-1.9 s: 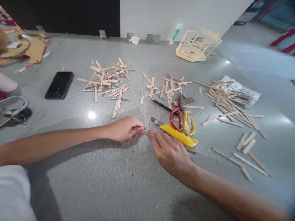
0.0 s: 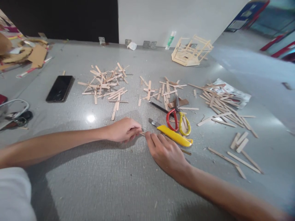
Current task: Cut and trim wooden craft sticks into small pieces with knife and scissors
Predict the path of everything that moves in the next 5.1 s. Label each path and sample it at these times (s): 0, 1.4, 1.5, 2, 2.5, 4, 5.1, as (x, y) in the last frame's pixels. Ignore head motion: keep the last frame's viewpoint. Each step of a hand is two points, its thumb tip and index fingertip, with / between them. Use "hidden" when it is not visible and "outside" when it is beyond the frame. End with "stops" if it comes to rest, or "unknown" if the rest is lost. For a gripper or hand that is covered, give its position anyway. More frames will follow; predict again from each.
wooden craft stick: (143, 133) (143, 133) (144, 133) (147, 130) (161, 131) (154, 139) (150, 142)
slim metal and yellow utility knife: (167, 143) (167, 143) (167, 143) (173, 141) hidden hidden hidden
left hand: (142, 132)/(132, 139) (143, 131)/(132, 139) (144, 131)/(132, 139) (144, 126)/(137, 134) (147, 130)/(156, 129) (146, 136)/(148, 141) (140, 139)/(137, 143)
right hand: (153, 138)/(149, 134) (153, 137)/(150, 133) (154, 137)/(150, 133) (156, 135)/(151, 130) (165, 141)/(170, 136) (160, 141)/(161, 143) (154, 145)/(154, 146)

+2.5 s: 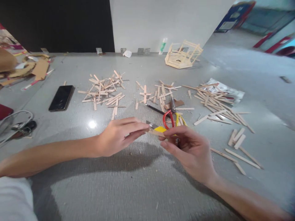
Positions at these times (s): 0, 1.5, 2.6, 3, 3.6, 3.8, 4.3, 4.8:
wooden craft stick: (155, 133) (150, 140) (147, 144) (147, 140) (150, 138) (150, 138) (149, 140) (148, 142)
left hand: (142, 132)/(151, 130) (143, 138)/(145, 143) (138, 142)/(136, 145) (142, 133)/(141, 137) (142, 139)/(144, 141) (141, 136)/(143, 138) (136, 139)/(139, 141) (136, 141)/(135, 146)
right hand: (160, 142)/(164, 136) (156, 142)/(158, 144) (151, 146)/(152, 147) (154, 144)/(157, 145) (154, 141)/(157, 142) (154, 141)/(157, 142) (152, 142)/(155, 144) (150, 144)/(152, 145)

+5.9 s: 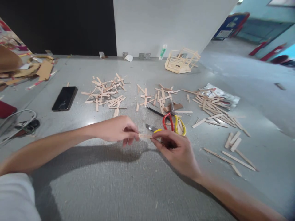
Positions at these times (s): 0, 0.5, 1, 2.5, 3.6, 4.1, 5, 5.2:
wooden craft stick: (145, 136) (138, 102) (146, 114) (156, 143) (145, 138) (142, 133) (140, 133) (140, 134)
short wooden stick piece: (122, 126) (122, 126) hidden (156, 164) hidden (143, 133) (140, 133) (139, 134)
left hand: (138, 135)/(134, 141) (130, 107)/(127, 117) (136, 118)/(134, 129) (137, 152)/(136, 162) (142, 139)/(137, 144) (141, 136)/(135, 142) stops

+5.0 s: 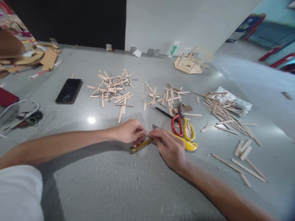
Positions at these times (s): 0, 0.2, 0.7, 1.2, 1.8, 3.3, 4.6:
wooden craft stick: (148, 134) (147, 134) (150, 129) (155, 132) (156, 133) (162, 121) (147, 136)
slim metal and yellow utility knife: (142, 145) (142, 145) (142, 145) (142, 145) (142, 145) (188, 132) (165, 143)
short wooden stick piece: (148, 134) (147, 134) (149, 129) (151, 132) (151, 133) (156, 123) (146, 135)
left hand: (146, 135)/(140, 142) (147, 135)/(141, 144) (149, 129)/(143, 139) (150, 133)/(144, 143) (149, 135)/(145, 143) (153, 126)/(151, 136) (146, 135)/(138, 142)
right hand: (156, 134)/(151, 137) (156, 135)/(148, 138) (154, 135)/(149, 134) (157, 141)/(152, 137) (159, 147)/(148, 140) (181, 133)/(176, 128) (165, 144)/(151, 134)

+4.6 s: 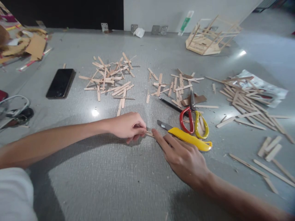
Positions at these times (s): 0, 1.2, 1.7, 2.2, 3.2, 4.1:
wooden craft stick: (150, 134) (154, 134) (150, 139) stops
slim metal and yellow utility knife: (171, 144) hidden (174, 147) (171, 145) (175, 148) (175, 147)
short wooden stick piece: (148, 133) (151, 132) (147, 138) stops
left hand: (148, 133)/(138, 141) (151, 133)/(150, 136) (147, 136)/(140, 142) (148, 140)/(139, 144) stops
right hand: (171, 143)/(155, 131) (172, 140)/(159, 129) (161, 143)/(153, 135) (168, 146)/(152, 136) (165, 145)/(155, 137) (165, 145)/(155, 138)

